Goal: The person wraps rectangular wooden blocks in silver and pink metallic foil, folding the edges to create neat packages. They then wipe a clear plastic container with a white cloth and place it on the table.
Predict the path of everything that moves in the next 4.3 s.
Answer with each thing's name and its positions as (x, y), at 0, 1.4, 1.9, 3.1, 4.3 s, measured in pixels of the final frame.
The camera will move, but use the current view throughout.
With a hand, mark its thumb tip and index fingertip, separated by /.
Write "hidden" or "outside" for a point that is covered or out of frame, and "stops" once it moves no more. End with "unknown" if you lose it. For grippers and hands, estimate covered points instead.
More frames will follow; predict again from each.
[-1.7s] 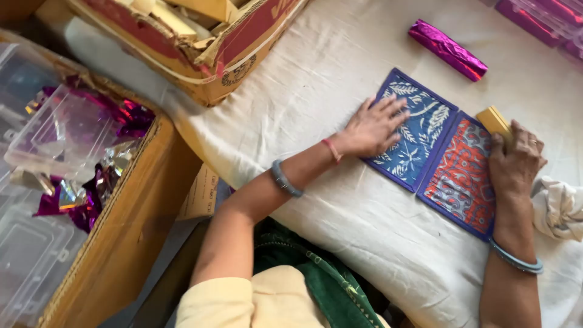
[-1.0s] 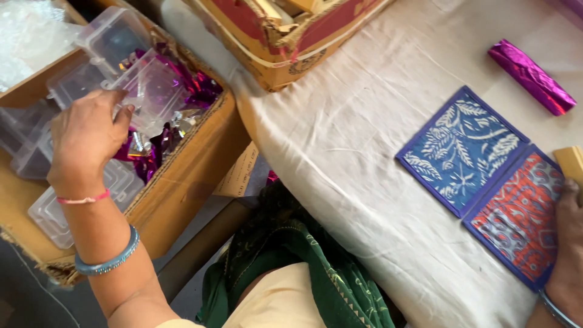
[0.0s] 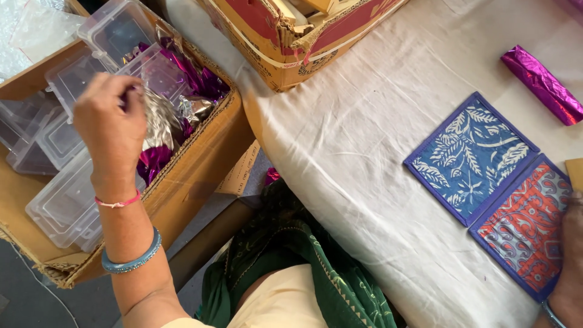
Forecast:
wooden block: (576, 175) outside stops
silver and pink foil sheet: (159, 132) (478, 142) (477, 158) (559, 180) (502, 173)
left hand: (139, 91)/(145, 92) (488, 141)/(495, 143) (479, 134)/(501, 154) (550, 174)/(556, 129) (543, 133)/(554, 148)
right hand: (577, 207)/(569, 209) (533, 209)/outside (498, 203)/(573, 186) outside/(582, 198) (494, 212)/(502, 197)

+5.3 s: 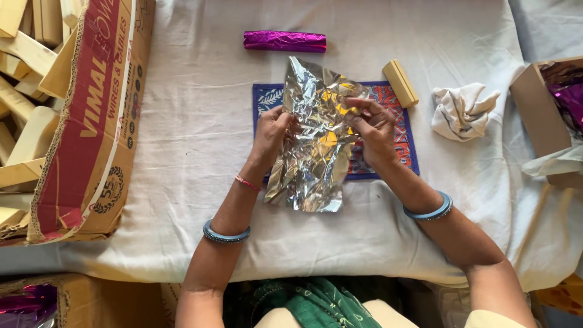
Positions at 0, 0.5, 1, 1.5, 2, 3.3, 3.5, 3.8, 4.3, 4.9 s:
wooden block: (400, 84) (400, 84) (400, 84) (400, 84) (399, 80) (315, 110) (314, 109) (307, 110) (330, 96) (350, 85)
silver and pink foil sheet: (314, 137) (317, 149) (320, 151) (319, 152) (322, 152) (320, 155) (320, 156) (323, 154) (323, 153) (327, 150)
left hand: (291, 116)/(297, 120) (296, 113)/(298, 105) (335, 146)/(324, 108) (337, 146)/(329, 108) (338, 145)/(333, 113) (324, 137)/(314, 124) (309, 126)/(303, 117) (307, 126)/(290, 91) (307, 127)/(296, 93) (326, 141)/(324, 113)
right hand: (349, 116)/(349, 98) (340, 123)/(340, 107) (351, 113)/(352, 96) (334, 127)/(337, 99) (397, 93)/(413, 79) (327, 119)/(330, 102) (325, 118)/(328, 101) (326, 114)/(318, 98) (339, 108)/(341, 84) (354, 98)/(363, 84)

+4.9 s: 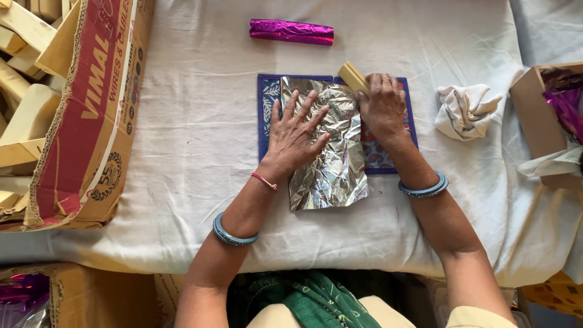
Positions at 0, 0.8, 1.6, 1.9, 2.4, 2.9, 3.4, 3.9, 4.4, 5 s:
wooden block: (356, 81) (275, 143) (316, 103) (316, 101) (323, 103) (326, 108) (326, 109) (329, 112) stops
silver and pink foil sheet: (328, 146) (328, 141) (314, 143) (318, 144) (321, 144) (322, 144) (325, 145) (322, 149) stops
left hand: (328, 137)/(326, 108) (327, 144)/(330, 108) (292, 115)/(289, 109) (280, 100)/(275, 85) (308, 113)/(296, 78) (312, 115)/(307, 97) (308, 116)/(306, 93) (305, 111)/(290, 61) (306, 107)/(304, 100) (308, 95)/(307, 94)
right hand: (357, 94)/(367, 81) (290, 161)/(283, 142) (325, 109)/(322, 93) (325, 107)/(322, 89) (348, 85)/(358, 69) (349, 92)/(349, 78) (352, 90)/(351, 89) (360, 105)/(359, 101) (347, 116)/(354, 98) (363, 100)/(366, 97)

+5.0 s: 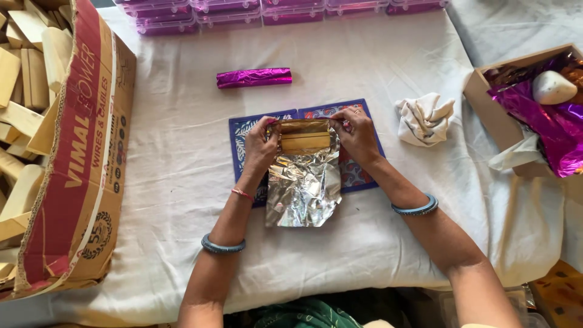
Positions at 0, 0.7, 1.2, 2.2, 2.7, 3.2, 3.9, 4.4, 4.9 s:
silver and pink foil sheet: (305, 173) (307, 179) (309, 181) (315, 179) (320, 178) (319, 174) stops
left hand: (280, 125)/(280, 125) (272, 135)/(277, 136) (279, 143)/(271, 151) (306, 151)/(300, 135) (307, 150)/(298, 135) (300, 151)/(291, 132) (300, 147)/(293, 122) (297, 149)/(295, 129) (280, 149)/(287, 125)
right hand: (329, 122)/(332, 118) (335, 140)/(333, 139) (331, 149)/(332, 147) (334, 149)/(331, 133) (332, 130)/(333, 119) (326, 143)/(323, 128) (330, 143)/(327, 127) (326, 139)/(328, 128) (327, 138)/(321, 121)

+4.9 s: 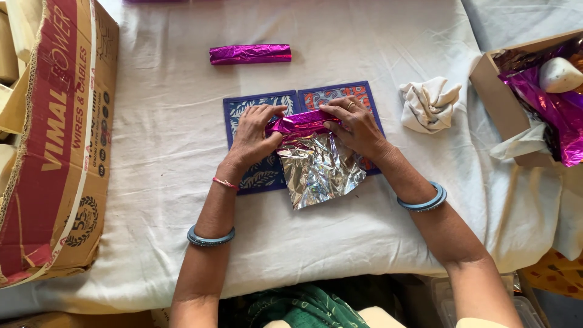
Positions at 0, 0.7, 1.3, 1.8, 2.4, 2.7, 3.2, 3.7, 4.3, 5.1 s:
wooden block: (303, 123) (300, 118) (300, 122) (301, 123) (298, 126) (299, 125) (299, 120) (303, 105) (307, 99) (298, 96)
silver and pink foil sheet: (317, 159) (313, 155) (314, 154) (306, 149) (310, 157) (308, 158) (308, 156) (305, 149) (302, 147) (296, 139)
silver and pink foil sheet: hidden hidden hidden hidden hidden hidden hidden hidden (258, 182) (258, 271)
left hand: (276, 134)/(285, 109) (287, 122)/(280, 109) (263, 128)/(263, 146) (284, 159)/(289, 168) (292, 163)/(279, 177) (276, 159)/(279, 174) (282, 164)/(278, 178) (270, 165)/(271, 179) (235, 181)/(234, 192) (184, 213)/(169, 199)
right hand: (326, 124)/(321, 106) (325, 121)/(320, 102) (321, 124)/(323, 101) (294, 176)/(291, 148) (318, 128)/(315, 104) (317, 125)/(317, 107) (308, 129)/(302, 106) (309, 116)/(310, 96) (314, 109)/(315, 91) (308, 106)/(306, 86)

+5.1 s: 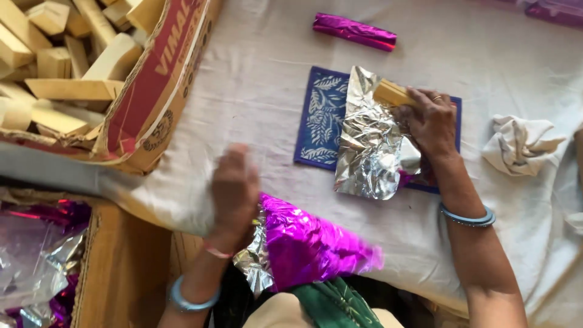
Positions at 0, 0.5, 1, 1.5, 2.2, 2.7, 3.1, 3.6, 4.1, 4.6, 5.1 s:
silver and pink foil sheet: (374, 137) (378, 136) (387, 118) (370, 130) stops
silver and pink foil sheet: (301, 244) (271, 225) (261, 227) (265, 237) (285, 186) (127, 188) (78, 218) (86, 236) (82, 214) (86, 224) (60, 222)
left hand: (253, 165)/(247, 147) (269, 165)/(272, 146) (271, 167)/(273, 145) (271, 165)/(273, 145) (289, 222)/(274, 172) (152, 214)/(147, 209) (87, 236)/(86, 238) (85, 217)/(80, 223) (74, 200)/(74, 210) (77, 195)/(96, 196) (23, 196)/(27, 189)
right hand: (402, 108)/(409, 88) (404, 105)/(413, 82) (420, 99)/(424, 86) (304, 244)/(292, 190) (307, 186)/(304, 178) (297, 210)/(287, 196) (291, 214)/(283, 205) (294, 213)/(284, 207) (292, 216)/(284, 211) stops

